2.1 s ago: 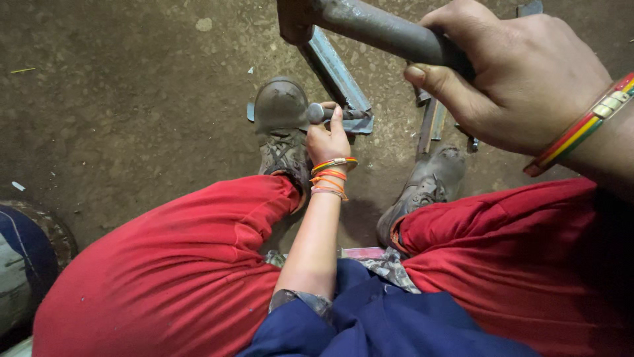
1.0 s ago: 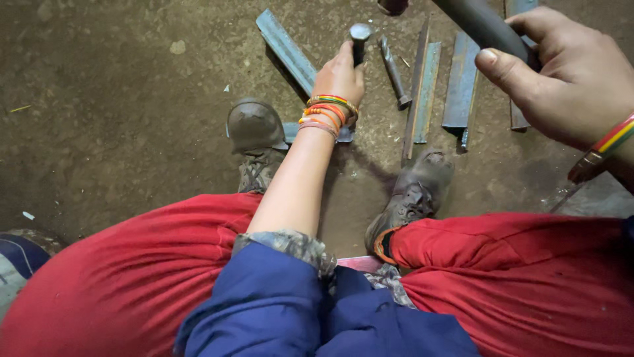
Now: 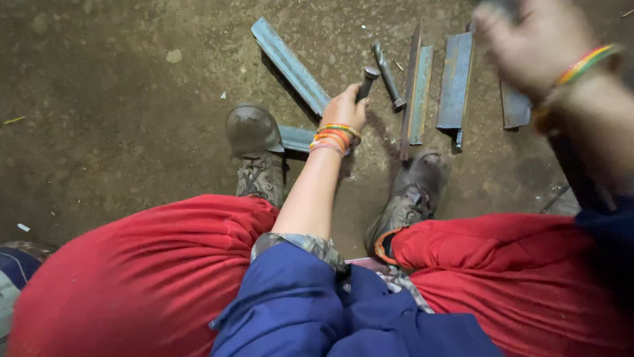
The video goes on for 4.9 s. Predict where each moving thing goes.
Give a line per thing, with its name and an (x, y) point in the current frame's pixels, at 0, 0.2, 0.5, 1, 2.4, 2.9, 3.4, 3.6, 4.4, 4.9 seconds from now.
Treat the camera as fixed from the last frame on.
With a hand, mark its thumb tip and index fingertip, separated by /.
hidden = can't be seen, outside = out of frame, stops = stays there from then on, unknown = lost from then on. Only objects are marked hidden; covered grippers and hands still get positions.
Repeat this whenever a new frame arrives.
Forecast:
metal hammer with pipe handle: (540, 84) (579, 82) (585, 109) (571, 137) (520, 117) (525, 120) (525, 116) (522, 120) (490, 132) (527, 114)
long drill bit with flattened head: (363, 91) (358, 73) (369, 68) (373, 67) (374, 82) (379, 84) (379, 90) (380, 90) (383, 94) (374, 95)
left hand: (367, 100)/(360, 86) (364, 84)/(357, 74) (375, 76)/(367, 62) (377, 76)/(372, 60) (377, 92)/(371, 74) (382, 93)/(377, 75) (385, 95)/(383, 85) (387, 94)/(387, 87) (389, 102)/(387, 98) (383, 101)/(379, 97)
right hand: (470, 32)/(486, 32) outside/(561, 5) (596, 9)/(574, 28) (597, 53)/(572, 74) (512, 50)/(507, 56) (503, 66)/(506, 75) (516, 40)/(518, 40) (506, 47)/(502, 57) (457, 84)/(479, 83) (523, 35)/(520, 50)

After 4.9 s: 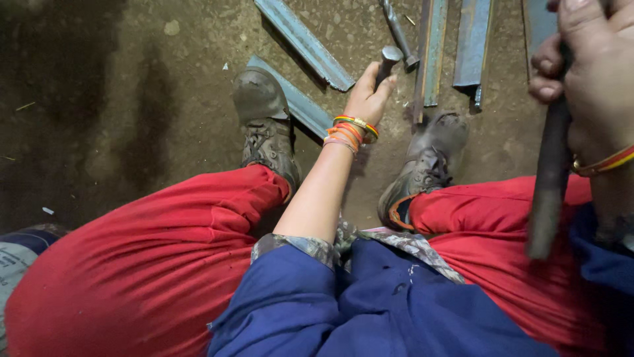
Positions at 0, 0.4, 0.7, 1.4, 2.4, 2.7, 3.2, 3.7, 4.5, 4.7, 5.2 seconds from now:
metal hammer with pipe handle: (562, 94) (556, 100) (550, 108) (510, 125) (504, 116) stops
long drill bit with flattened head: (383, 72) (392, 82) (392, 85) (395, 99) (284, 194) (282, 166) (301, 157) (303, 160) (301, 164) (298, 167) (323, 162)
notched blue-gray angle iron: (301, 105) (301, 105) (301, 105) (301, 105) (321, 112) (313, 80) (304, 94) (312, 116) (310, 126) (330, 136) (334, 125)
left hand: (393, 79)/(390, 74) (400, 88)/(394, 83) (402, 92)/(400, 86) (408, 99)/(402, 86) (293, 176)/(296, 188) (296, 152)/(300, 169) (313, 144)/(320, 162) (313, 147)/(318, 157) (311, 152)/(316, 161) (310, 155)/(314, 167) (333, 150)/(336, 163)
right hand: (574, 4)/(567, 23) (563, 12)/(552, 26) (552, 28)/(545, 36) (500, 84)/(502, 99) (356, 157)/(362, 142) (334, 131)/(343, 119) (353, 127)/(344, 113) (367, 125)/(362, 106) (369, 115)/(360, 113) (382, 116)/(369, 112) (387, 101)/(386, 84)

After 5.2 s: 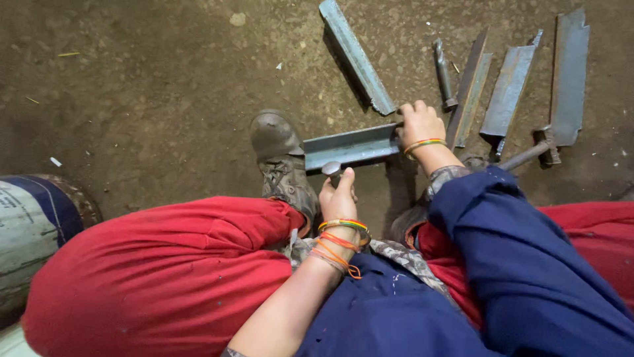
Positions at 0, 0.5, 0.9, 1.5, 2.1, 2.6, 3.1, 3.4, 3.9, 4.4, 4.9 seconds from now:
metal hammer with pipe handle: (513, 163) (513, 163) (505, 174) (493, 171) (614, 126) outside (521, 187) (580, 202) (519, 182) (586, 156) (573, 155)
long drill bit with flattened head: (336, 178) (323, 179) (325, 174) (375, 141) (391, 163) (407, 169) (410, 160) (411, 157) (401, 165) (417, 175) (419, 167)
left hand: (348, 169)/(348, 181) (331, 167)/(335, 180) (301, 152)/(314, 164) (369, 116)/(374, 125) (414, 155)/(403, 157) (429, 166)/(415, 164) (421, 164)/(419, 154) (430, 162)/(423, 154) (429, 156)/(417, 153) (457, 181)/(443, 176) (461, 187)/(453, 168)
right hand: (402, 129)/(404, 113) (472, 116)/(479, 109) (492, 160)/(522, 168) (515, 146)/(512, 151) (581, 124)/(608, 116) (609, 131)/(613, 136) (511, 196)/(519, 183) (526, 192)/(534, 179) (523, 198)/(537, 189) (571, 176)/(573, 192) (560, 172)/(568, 190)

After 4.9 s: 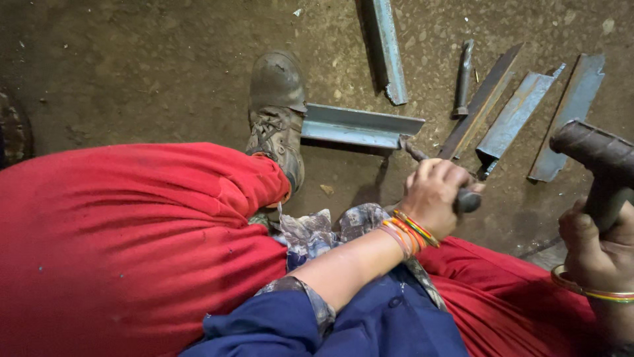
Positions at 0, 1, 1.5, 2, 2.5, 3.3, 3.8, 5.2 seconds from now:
metal hammer with pipe handle: (604, 203) (582, 245) (539, 223) (559, 218) (577, 232) (546, 235) (579, 254) (584, 241)
long drill bit with flattened head: (436, 171) (434, 160) (428, 157) (433, 154) (435, 156) (430, 162) (436, 166) (425, 178)
left hand: (473, 203)/(471, 182) (471, 167)/(456, 158) (468, 166)/(454, 156) (471, 168)/(457, 154) (476, 165)/(459, 157) (465, 174)/(458, 165) (463, 183)/(456, 170) (456, 202)/(445, 192)
right hand: (577, 215)/(573, 233) (536, 233)/(533, 214) (529, 228)/(533, 225) (537, 222)/(545, 220) (537, 235)/(544, 233) (532, 239)/(533, 228) (551, 241)/(553, 233) (550, 236)/(548, 213)

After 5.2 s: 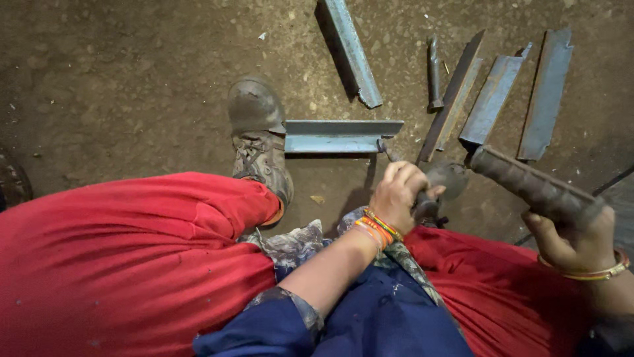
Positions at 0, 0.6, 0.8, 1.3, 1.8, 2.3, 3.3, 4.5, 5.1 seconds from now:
metal hammer with pipe handle: (565, 216) (520, 227) (539, 251) (518, 229) (527, 243) (516, 245) (506, 174) (499, 173) (499, 173)
long drill bit with flattened head: (404, 177) (410, 173) (411, 178) (414, 179) (418, 184) (413, 187) (369, 144) (461, 204) (433, 177)
notched blue-gray angle iron: (338, 137) (338, 137) (338, 137) (338, 137) (338, 137) (338, 137) (338, 137) (338, 132) (349, 123)
left hand: (438, 195)/(425, 187) (440, 193)/(427, 185) (441, 197)/(426, 187) (430, 202)/(431, 188) (440, 201)/(430, 193) (443, 203)/(423, 199) (378, 124)/(383, 141) (351, 167)/(344, 117) (330, 124)/(335, 102)
right hand: (532, 216)/(527, 193) (510, 245)/(519, 221) (512, 256)/(525, 234) (514, 248)/(514, 223) (506, 256)/(516, 231) (499, 267)/(509, 241) (503, 162)/(522, 160) (464, 183)/(460, 189) (433, 182)/(434, 185)

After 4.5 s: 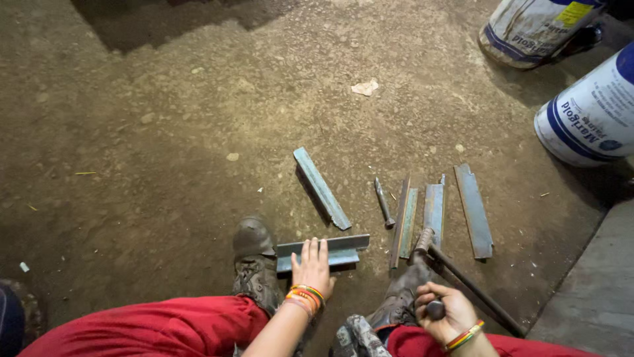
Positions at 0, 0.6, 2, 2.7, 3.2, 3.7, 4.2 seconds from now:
long drill bit with flattened head: (432, 302) (403, 281) (386, 260) (379, 262) (382, 257) stops
notched blue-gray angle iron: (319, 253) (330, 245) (325, 241) stops
left hand: (333, 281)/(321, 239) (313, 249)/(315, 231) (318, 261)/(307, 236) stops
right hand: (428, 283)/(426, 288) (404, 286)/(405, 288) (400, 290)/(400, 268) (393, 275)/(388, 266) (396, 265)/(396, 262) (390, 257)/(391, 258) (388, 261)/(387, 260)

